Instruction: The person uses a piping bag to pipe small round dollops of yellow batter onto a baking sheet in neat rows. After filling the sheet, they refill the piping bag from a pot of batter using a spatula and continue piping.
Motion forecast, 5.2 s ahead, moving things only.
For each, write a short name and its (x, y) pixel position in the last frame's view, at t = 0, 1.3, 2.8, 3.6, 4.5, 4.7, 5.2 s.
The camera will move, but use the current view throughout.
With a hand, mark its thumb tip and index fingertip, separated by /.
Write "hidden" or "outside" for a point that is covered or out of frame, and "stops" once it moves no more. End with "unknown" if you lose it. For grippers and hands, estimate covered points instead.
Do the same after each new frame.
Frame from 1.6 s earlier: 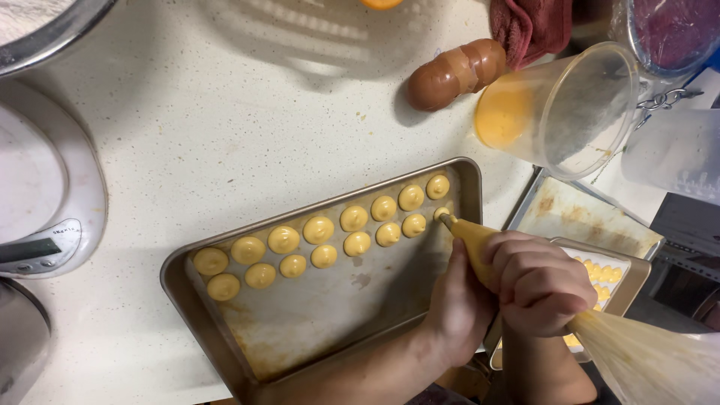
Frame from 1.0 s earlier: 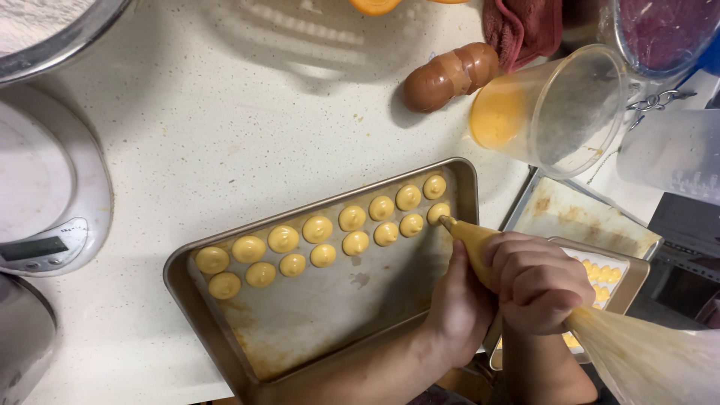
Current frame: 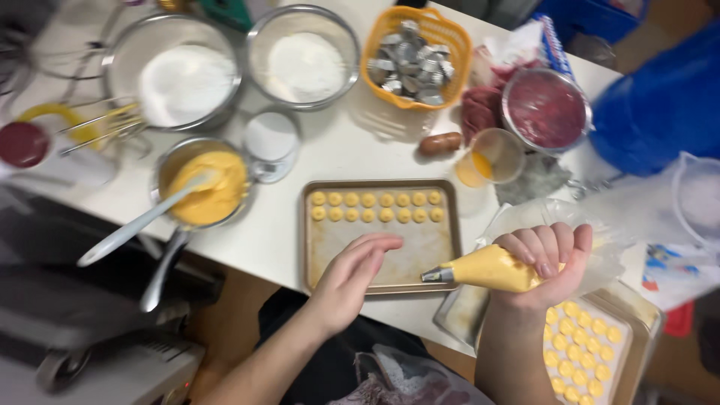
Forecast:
clear piping bag of yellow batter: (529, 266) (420, 267) (516, 296) (470, 276) (363, 270) (360, 267) (358, 263)
left hand: (379, 252)/(400, 248) (245, 254)/(222, 216) (451, 266)/(469, 262) (397, 240)/(429, 249) (350, 274)/(373, 286) (348, 271)/(368, 283) (345, 268)/(367, 281)
right hand: (589, 224)/(563, 272) (460, 231)/(440, 261) (557, 298)/(514, 270) (475, 253)/(431, 246) (323, 237)/(333, 257) stops

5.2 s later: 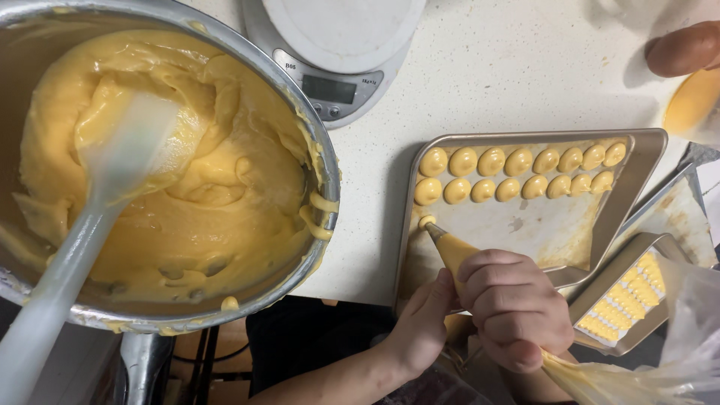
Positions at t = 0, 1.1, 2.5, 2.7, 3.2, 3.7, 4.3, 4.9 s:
clear piping bag of yellow batter: (524, 332) (557, 348) (564, 345) (547, 332) (552, 333) (570, 349) (561, 326) (566, 325)
left hand: (439, 270)/(480, 299) (472, 272)/(503, 311) (479, 268)/(512, 304) (465, 260)/(497, 290) (471, 259)/(509, 291) (482, 272)/(510, 310) (479, 258)/(508, 294) (486, 258)/(521, 292)
right hand: (537, 361)/(493, 330) (589, 392)/(527, 343) (600, 378)/(539, 334) (572, 345)/(525, 320) (581, 337)/(530, 319) (619, 379)/(549, 339) (599, 326)/(548, 310) (607, 323)/(552, 309)

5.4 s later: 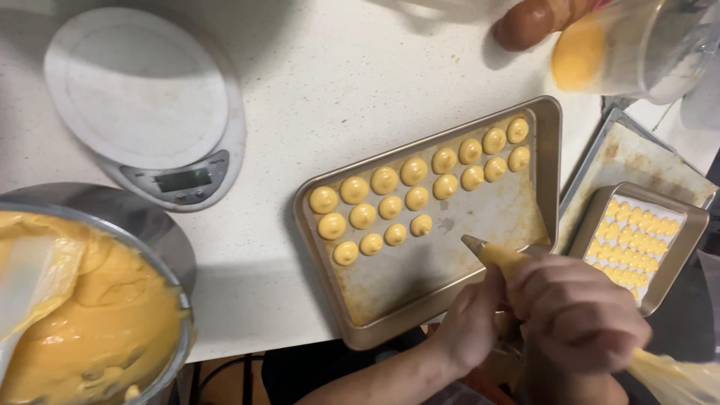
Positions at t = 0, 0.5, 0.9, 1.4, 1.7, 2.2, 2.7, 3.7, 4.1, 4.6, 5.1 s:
clear piping bag of yellow batter: (585, 332) (559, 314) (542, 302) (544, 303) (545, 304) (609, 285) (591, 286) (572, 284) (640, 305) (587, 281) (588, 275)
left hand: (489, 269)/(521, 310) (466, 255)/(504, 289) (456, 248)/(498, 261) (460, 245)/(503, 259) (461, 250)/(503, 264) (516, 241)/(550, 260) (486, 242)/(526, 254) (483, 236)/(517, 251) (527, 245)/(557, 280) (493, 230)/(529, 237) (494, 231)/(529, 239)
right hand: (625, 341)/(559, 336) (574, 309)/(529, 307) (544, 288)/(512, 291) (542, 285)/(515, 290) (546, 289)/(519, 292) (650, 319)/(583, 258) (613, 286)/(556, 283) (572, 276)/(537, 269) (681, 306)/(602, 293) (590, 262)/(554, 262) (590, 253)/(553, 256)

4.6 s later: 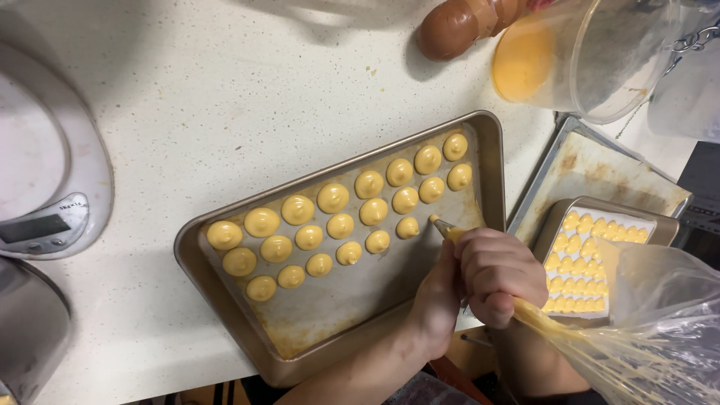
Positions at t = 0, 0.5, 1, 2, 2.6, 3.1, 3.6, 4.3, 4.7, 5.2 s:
clear piping bag of yellow batter: (523, 309) (524, 304) (543, 308) (543, 295) (542, 297) (658, 325) hidden hidden hidden hidden
left hand: (442, 245)/(479, 252) (443, 246)/(479, 255) (451, 244)/(488, 259) (458, 238)/(498, 247) (461, 236)/(495, 248) outside unknown
right hand: (507, 305)/(485, 292) (508, 295)/(484, 287) (551, 310)/(507, 295) (532, 281)/(506, 275) (533, 283)/(506, 273) (674, 288)/(608, 315) unknown

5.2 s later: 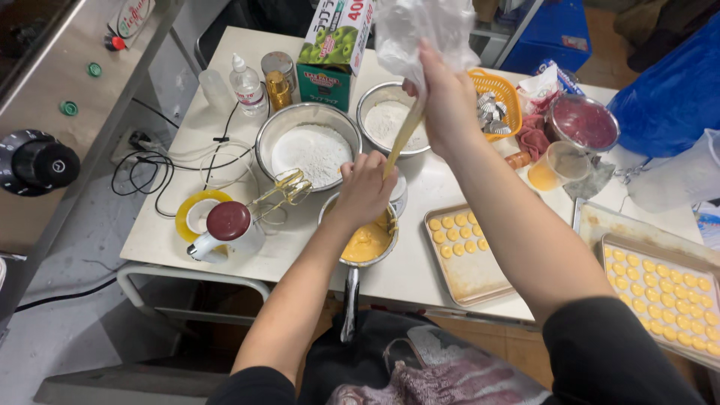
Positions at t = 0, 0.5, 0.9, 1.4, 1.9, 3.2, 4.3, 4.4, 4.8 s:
clear piping bag of yellow batter: (416, 110) (437, 121) (396, 123) (445, 143) (512, 220) (596, 317) (532, 306) stops
gold baking sheet with stained liner: (477, 252) (477, 252) (477, 252) (477, 252) (477, 252) (491, 242) (492, 236) stops
left hand: (397, 173)/(395, 171) (402, 175)/(404, 168) (400, 163)/(412, 151) (421, 168)/(424, 152) (438, 278)/(445, 271) (437, 281)/(417, 262) (427, 300)/(424, 289) (428, 298)/(425, 289) (432, 297)/(429, 288)
right hand: (427, 33)/(416, 31) (493, 67)/(428, 55) (371, 175)/(361, 158) (362, 162)/(360, 140) (543, 197)/(514, 213) (601, 317)/(561, 323) (515, 304)/(503, 322) stops

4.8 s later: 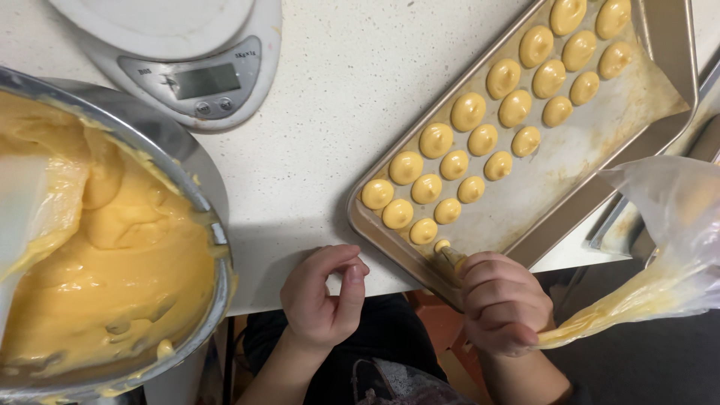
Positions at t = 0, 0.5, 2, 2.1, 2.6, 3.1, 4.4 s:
clear piping bag of yellow batter: (568, 330) (567, 329) (589, 297) (585, 296) (591, 293) (595, 291) (614, 271)
left hand: (354, 264)/(349, 247) (357, 262)/(354, 245) (366, 238)/(362, 231) (368, 239)/(364, 233) (373, 242)/(370, 235) (374, 241)/(370, 234) (369, 245)/(366, 239)
right hand: (537, 343)/(488, 319) (535, 338)/(491, 318) (549, 304)/(503, 282) (548, 301)/(503, 281) (551, 295)/(510, 276) (555, 293)/(511, 276) (580, 270)/(528, 257)

